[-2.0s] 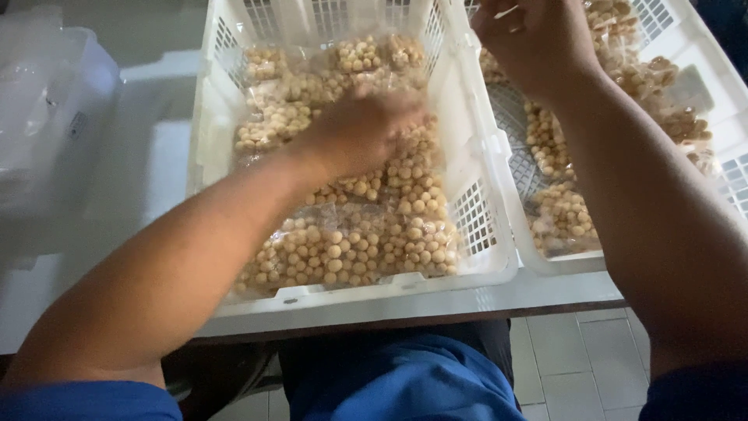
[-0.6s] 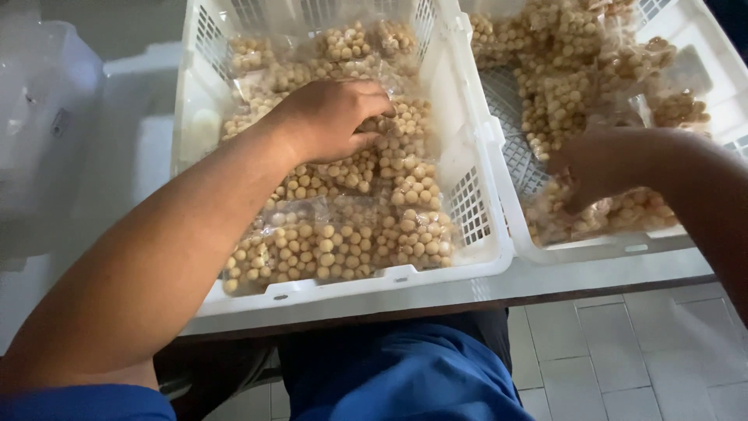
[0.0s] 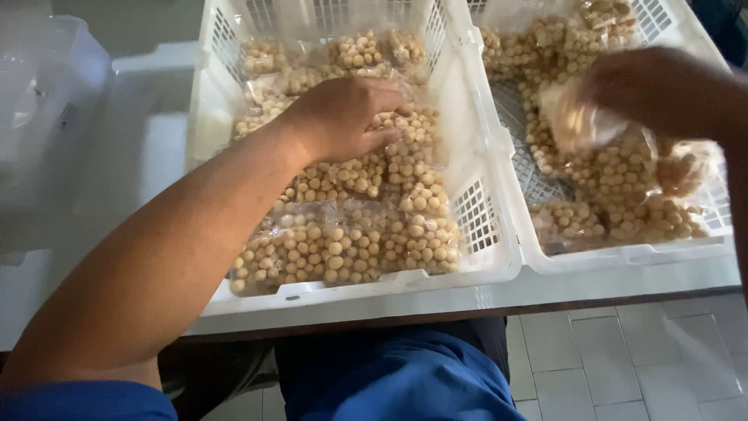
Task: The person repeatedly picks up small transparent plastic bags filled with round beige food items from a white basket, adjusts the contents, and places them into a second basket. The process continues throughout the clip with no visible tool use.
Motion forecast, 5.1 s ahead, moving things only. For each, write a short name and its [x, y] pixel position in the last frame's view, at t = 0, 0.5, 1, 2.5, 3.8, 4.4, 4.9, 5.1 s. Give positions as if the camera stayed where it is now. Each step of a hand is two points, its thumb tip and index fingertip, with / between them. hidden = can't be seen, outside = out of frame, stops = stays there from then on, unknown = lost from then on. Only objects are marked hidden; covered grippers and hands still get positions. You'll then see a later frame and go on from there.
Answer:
small clear bag of beige balls: [581, 117] [423, 100] [404, 69] [388, 55] [397, 55] [380, 82] [374, 168] [377, 176]
left hand: [400, 140]/[407, 108] [421, 100]/[409, 102] [401, 104]/[381, 103] [389, 67]/[389, 56] [398, 82]/[384, 88] [377, 82]/[378, 69] [375, 191]/[369, 150] [381, 197]/[359, 178]
right hand: [608, 101]/[593, 98] [437, 63]/[443, 82] [416, 64]/[432, 60] [393, 93]/[404, 87] [396, 75]/[429, 91] [390, 87]/[411, 84] [493, 45]/[494, 45] [533, 155]/[521, 166]

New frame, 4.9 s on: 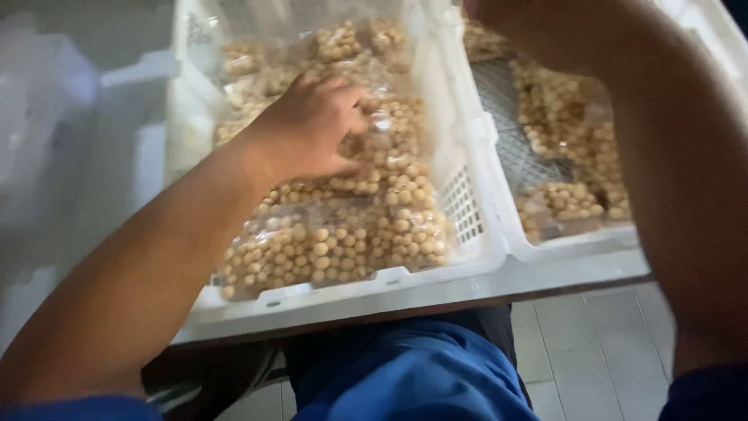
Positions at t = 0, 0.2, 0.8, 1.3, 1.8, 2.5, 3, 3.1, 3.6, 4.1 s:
small clear bag of beige balls: [566, 201] [566, 201] [563, 153] outside [363, 20] [364, 20] [367, 30] [369, 28] [365, 21] [300, 83]
left hand: [366, 182]/[357, 140] [372, 188]/[349, 170] [373, 154]/[371, 134] [418, 112]/[415, 58] [358, 31]/[361, 40] [376, 62]/[374, 47] [382, 70]/[379, 49] [382, 64]/[376, 59] [367, 44]/[348, 55] [294, 81]/[290, 37]
right hand: [475, 18]/[478, 18] [529, 133]/[518, 144] [558, 149]/[563, 142] outside [371, 39]/[389, 43] [373, 32]/[386, 32] [374, 37]/[383, 37] [376, 32]/[385, 36] [367, 58]/[368, 48] [367, 72]/[371, 42]

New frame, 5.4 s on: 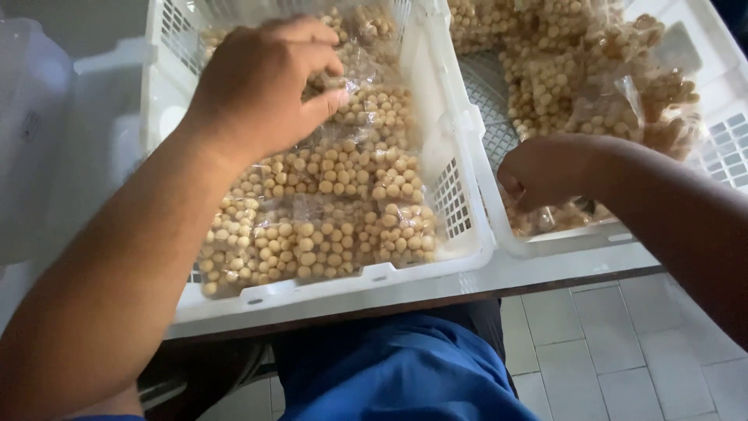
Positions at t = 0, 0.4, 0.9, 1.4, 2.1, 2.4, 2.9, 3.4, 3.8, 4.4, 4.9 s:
small clear bag of beige balls: [540, 213] [539, 111] outside [341, 27] [324, 53] [341, 18] [336, 7] [331, 14] [321, 39] [253, 209] [261, 217]
left hand: [346, 99]/[337, 77] [364, 102]/[359, 80] [355, 17]/[352, 36] [349, 35]/[337, 40] outside/[284, 47] [352, 50]/[336, 47] [352, 47]/[346, 12] [342, 40]/[339, 40] [327, 52]/[320, 45] [242, 199]/[265, 151] [275, 226]/[268, 205]
right hand: [525, 210]/[523, 203] [555, 109]/[531, 110] outside [377, 23]/[387, 30] [342, 81]/[355, 70] [354, 49]/[369, 38] [353, 46]/[359, 26] [348, 47]/[361, 46] [350, 56]/[367, 38] [351, 72]/[350, 53] [478, 108]/[496, 114]

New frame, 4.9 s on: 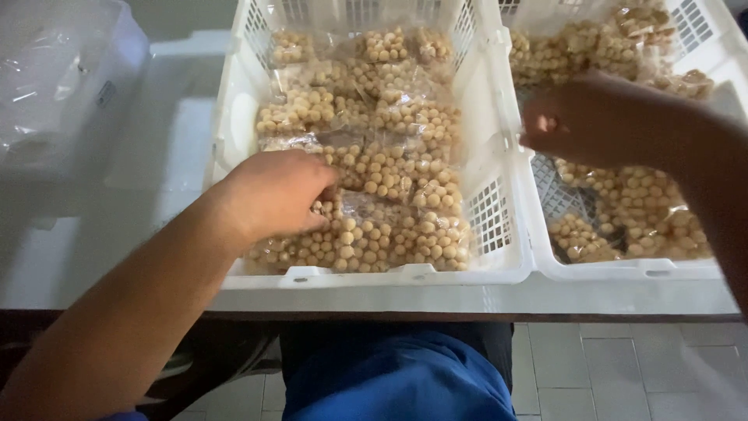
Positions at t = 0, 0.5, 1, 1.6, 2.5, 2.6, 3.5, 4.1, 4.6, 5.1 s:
small clear bag of beige balls: hidden [600, 246] [599, 240] [578, 172] [395, 71] [393, 71] [395, 45] [399, 212] [391, 228] [404, 234]
left hand: [320, 222]/[316, 201] [354, 202]/[341, 182] [360, 204]/[346, 187] [361, 201]/[344, 189] [403, 95]/[393, 84] [402, 92]/[391, 84] [381, 63]/[364, 2] [396, 217]/[416, 185] [413, 224]/[369, 207] [417, 194]/[398, 173]
right hand: [528, 139]/[545, 147] [559, 247]/[529, 229] [554, 237]/[533, 226] [576, 168]/[575, 170] [417, 86]/[429, 91] [416, 90]/[424, 88] [436, 58]/[450, 52] [436, 119]/[442, 118] [592, 117]/[582, 124] [663, 169]/[674, 137]

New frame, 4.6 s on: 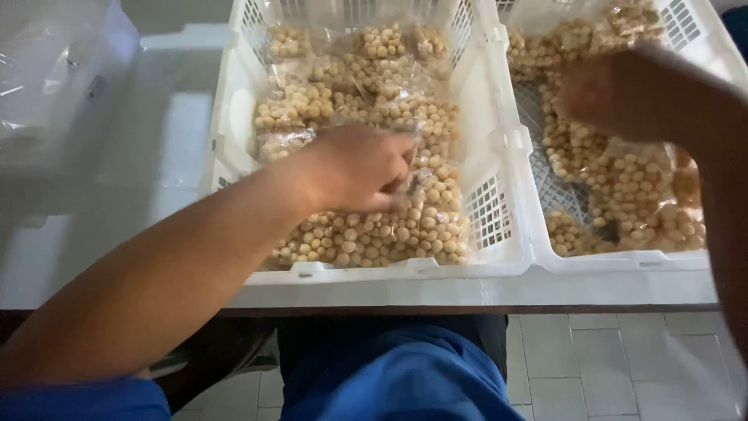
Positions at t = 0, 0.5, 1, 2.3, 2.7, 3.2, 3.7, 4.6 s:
small clear bag of beige balls: [388, 220] [403, 225] stops
small clear bag of beige balls: hidden [701, 188] [686, 190] [415, 87] [419, 85] [414, 80] [412, 90] [434, 179]
left hand: [409, 216]/[366, 199] [413, 187]/[393, 166] [415, 187]/[395, 168] [414, 112]/[411, 90] [421, 129]/[414, 96] [418, 118]/[413, 99] [420, 117]/[426, 77] [437, 197]/[440, 170]
right hand: [583, 110]/[573, 117] [651, 162]/[661, 131] [646, 155]/[635, 157] [416, 116]/[422, 107] [422, 102]/[464, 111] [420, 103]/[427, 94] [421, 99]/[419, 104] [688, 30]/[690, 40]

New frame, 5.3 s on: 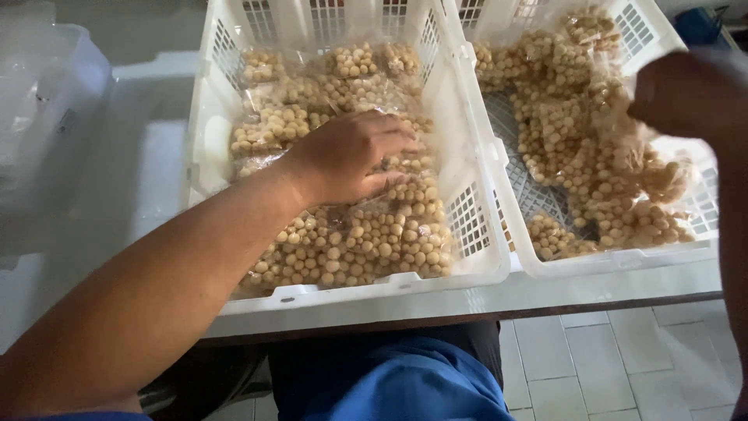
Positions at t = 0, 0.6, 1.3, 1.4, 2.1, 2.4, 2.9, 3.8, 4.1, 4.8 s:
small clear bag of beige balls: [631, 140] [406, 113] [378, 83] [378, 80] [387, 91] [379, 103] [370, 99] [377, 91] [384, 96] [376, 104]
left hand: [400, 180]/[418, 148] [408, 134]/[412, 119] [394, 109]/[377, 98] [389, 111]/[369, 104] [396, 123]/[368, 129] [385, 119]/[360, 133] [383, 121]/[359, 133] [383, 107]/[368, 106] [393, 114]/[375, 107] [389, 96]/[375, 84]
right hand: [634, 107]/[655, 107] [411, 74]/[411, 78] [389, 104]/[393, 74] [389, 100]/[394, 81] [401, 115]/[406, 106] [390, 121]/[394, 114] [383, 119]/[392, 112] [388, 124]/[388, 92] [386, 123]/[400, 111] [398, 122]/[400, 113]

